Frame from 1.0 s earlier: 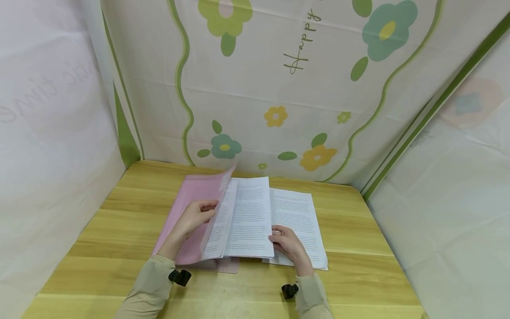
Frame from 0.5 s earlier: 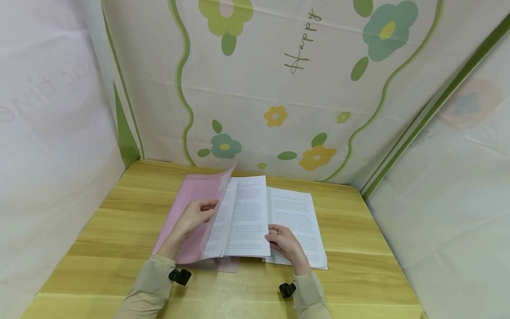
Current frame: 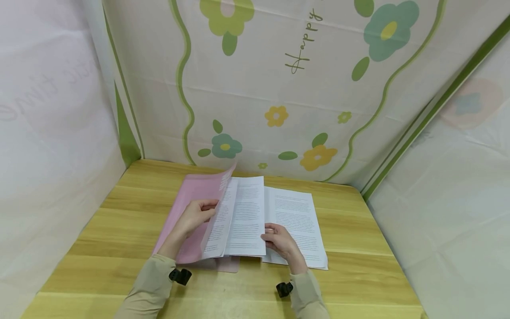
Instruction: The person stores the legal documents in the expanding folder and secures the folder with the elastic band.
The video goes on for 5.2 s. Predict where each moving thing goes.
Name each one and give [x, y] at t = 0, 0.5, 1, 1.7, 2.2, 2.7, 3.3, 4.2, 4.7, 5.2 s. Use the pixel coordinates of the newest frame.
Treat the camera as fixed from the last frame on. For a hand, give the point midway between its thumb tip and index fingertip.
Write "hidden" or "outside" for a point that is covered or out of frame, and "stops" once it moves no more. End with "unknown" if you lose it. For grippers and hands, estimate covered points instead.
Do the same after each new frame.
stack of printed white documents: [239, 216] [235, 218] [232, 217] [228, 217] [225, 218] [223, 218] [222, 218] stops
right hand: [259, 233] [256, 232] [253, 232] [248, 232] [244, 232] [241, 233] [237, 235] [231, 235] [228, 235] [233, 234]

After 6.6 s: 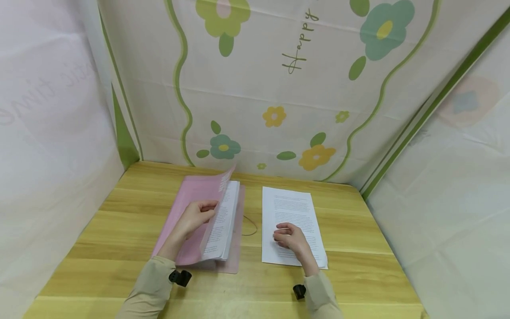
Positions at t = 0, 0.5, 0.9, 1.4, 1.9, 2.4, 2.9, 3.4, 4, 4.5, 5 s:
stack of printed white documents: [292, 226] [292, 226] [292, 226] [292, 226] [292, 226] [291, 226] [291, 226] [291, 226] [290, 225] [290, 219] [284, 218]
right hand: [275, 233] [290, 236] [302, 238] [311, 240] [319, 240] [321, 244] [317, 246] [318, 247] [321, 242] [321, 241] [314, 240]

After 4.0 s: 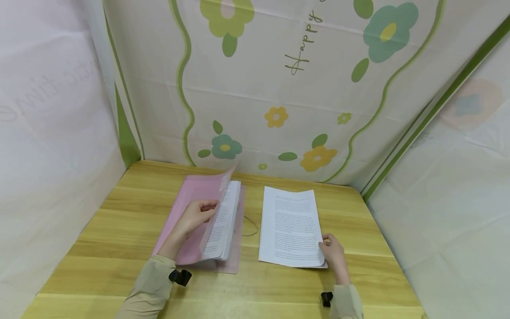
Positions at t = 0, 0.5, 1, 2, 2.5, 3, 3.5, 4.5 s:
stack of printed white documents: [290, 226] [291, 221] [285, 219] [272, 219] [266, 218] [259, 219] [252, 219] [247, 219]
right hand: [322, 244] [321, 243] [315, 242] [301, 241] [295, 239] [288, 238] [281, 237] [277, 236]

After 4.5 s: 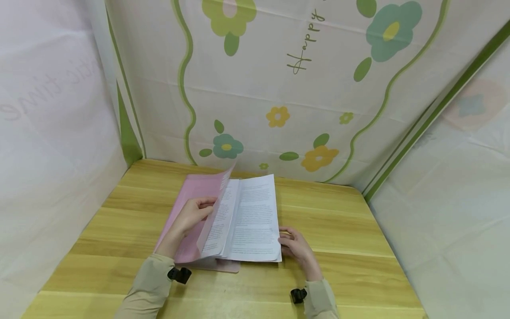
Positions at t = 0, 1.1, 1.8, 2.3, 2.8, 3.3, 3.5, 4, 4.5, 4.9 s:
stack of printed white documents: [249, 219] [239, 219] [235, 218] [232, 218] [228, 219] [224, 220] [223, 220] stops
right hand: [278, 236] [265, 236] [260, 234] [256, 233] [249, 233] [243, 235] [242, 235] [238, 235] [235, 234] [232, 233]

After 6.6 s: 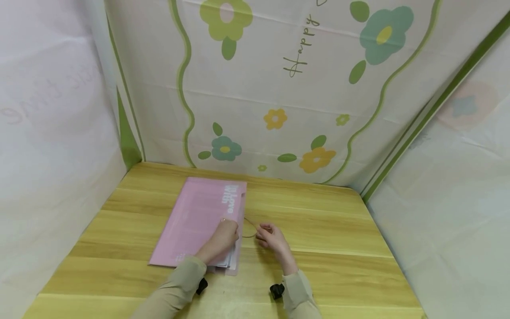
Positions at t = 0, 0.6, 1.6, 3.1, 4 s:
pink expanding folder: [202, 222] [203, 222] [207, 223] [214, 224] [214, 224]
left hand: [233, 239] [233, 238] [212, 231] [209, 228] [209, 228]
right hand: [259, 229] [256, 231] [244, 231] [232, 222] [233, 223]

